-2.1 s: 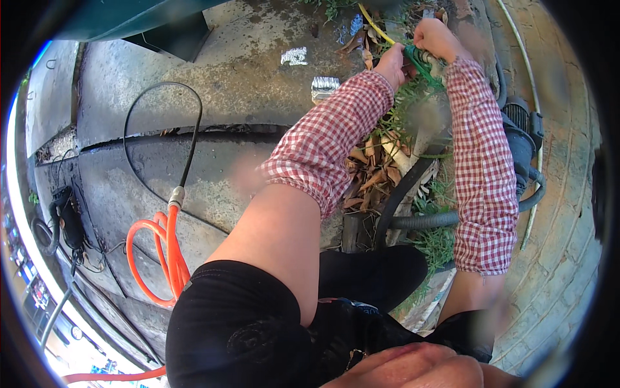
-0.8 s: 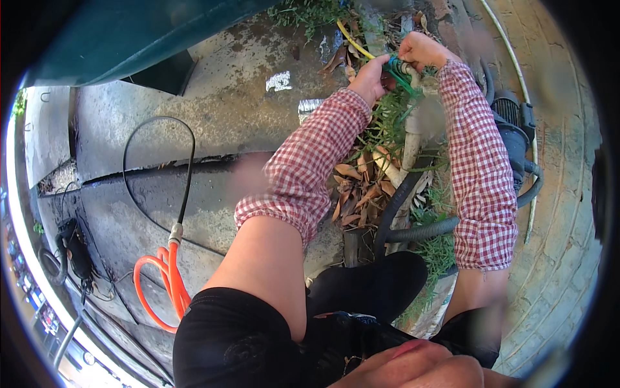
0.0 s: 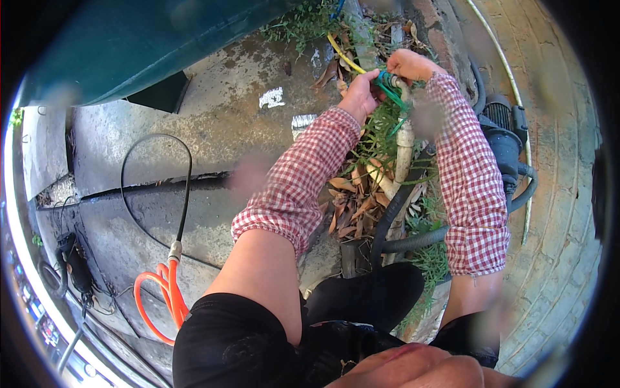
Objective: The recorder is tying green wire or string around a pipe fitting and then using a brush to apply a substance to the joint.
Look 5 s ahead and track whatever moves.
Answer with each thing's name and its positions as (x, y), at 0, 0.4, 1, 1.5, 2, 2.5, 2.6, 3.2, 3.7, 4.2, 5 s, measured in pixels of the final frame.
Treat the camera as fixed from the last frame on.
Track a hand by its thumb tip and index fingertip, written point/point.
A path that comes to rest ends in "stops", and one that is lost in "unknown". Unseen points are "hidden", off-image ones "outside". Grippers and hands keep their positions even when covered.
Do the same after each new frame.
left hand: (375, 68)/(380, 73) (375, 68)/(383, 72) (372, 67)/(383, 70) (368, 64)/(379, 69) (372, 66)/(384, 72) (374, 66)/(385, 72) (373, 66)/(384, 72) (373, 66)/(382, 74) (373, 64)/(386, 74) (371, 58)/(386, 74) (360, 55)/(376, 59)
right hand: (394, 72)/(391, 73) (396, 74)/(402, 77) (443, 62)/(443, 62) (407, 84)/(404, 83) (408, 87)/(402, 83) (403, 77)/(397, 76) (401, 73)/(396, 72) (405, 78)/(394, 80) (403, 80)/(396, 86) (414, 84)/(409, 82) (418, 86)/(412, 83)

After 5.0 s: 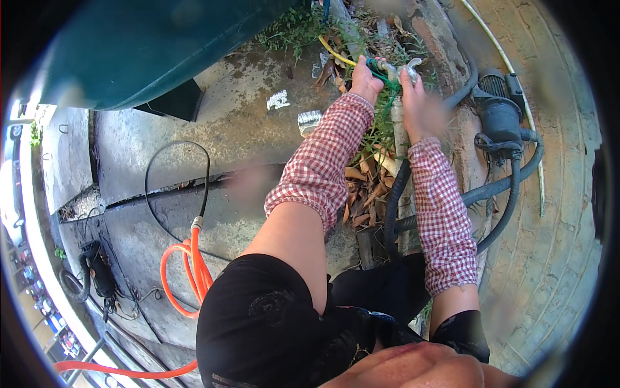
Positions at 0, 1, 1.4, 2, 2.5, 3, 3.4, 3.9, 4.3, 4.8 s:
yellow hose with green connector: (344, 60) (339, 61) (337, 60) (334, 58) stops
green string: (387, 81) (382, 83) (376, 75) (373, 70) (375, 79) (379, 82) (380, 83) (382, 85) (379, 83) (378, 82)
left hand: (355, 52)/(370, 54) (355, 49)/(363, 56) (353, 50)/(361, 55) stops
right hand: (405, 68)/(402, 68) (395, 73)/(396, 70) (385, 80)/(395, 71) (385, 79)/(395, 71) (382, 83)/(393, 72) (392, 69)/(398, 66) (395, 73)/(409, 70) (399, 80)/(406, 71) stops

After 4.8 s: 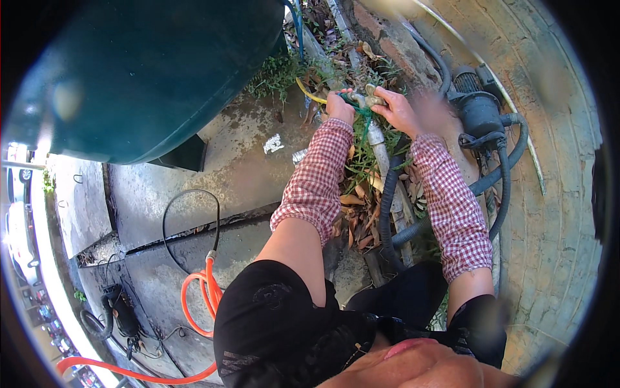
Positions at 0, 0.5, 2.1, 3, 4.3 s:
right hand: (374, 108)/(375, 93) (374, 109)/(376, 95) (364, 109)/(375, 98) stops

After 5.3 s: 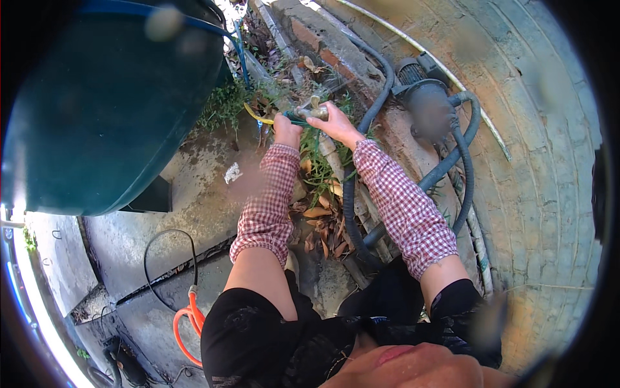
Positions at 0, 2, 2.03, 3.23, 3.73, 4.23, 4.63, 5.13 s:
green string: (303, 123) (314, 121) (314, 122) (315, 119) (317, 120) (317, 121) stops
right hand: (309, 119)/(322, 107) (322, 117)/(324, 105) (321, 118)/(323, 105) (317, 112)/(323, 103) (319, 108)/(328, 110) (319, 107)/(330, 110) (318, 103)/(327, 107) (315, 109)/(324, 109)

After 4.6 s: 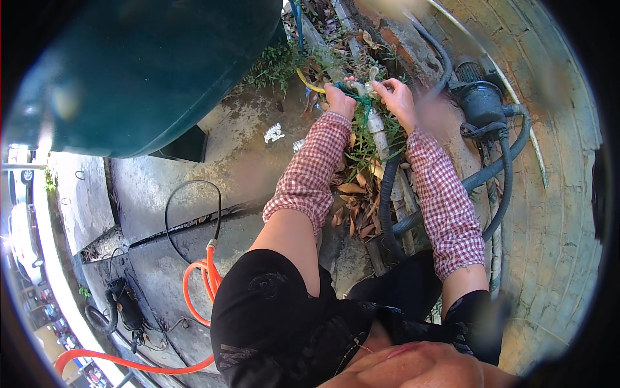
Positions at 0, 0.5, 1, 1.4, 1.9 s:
right hand: (373, 82)/(381, 88) (369, 88)/(377, 90) (369, 93)/(377, 86) stops

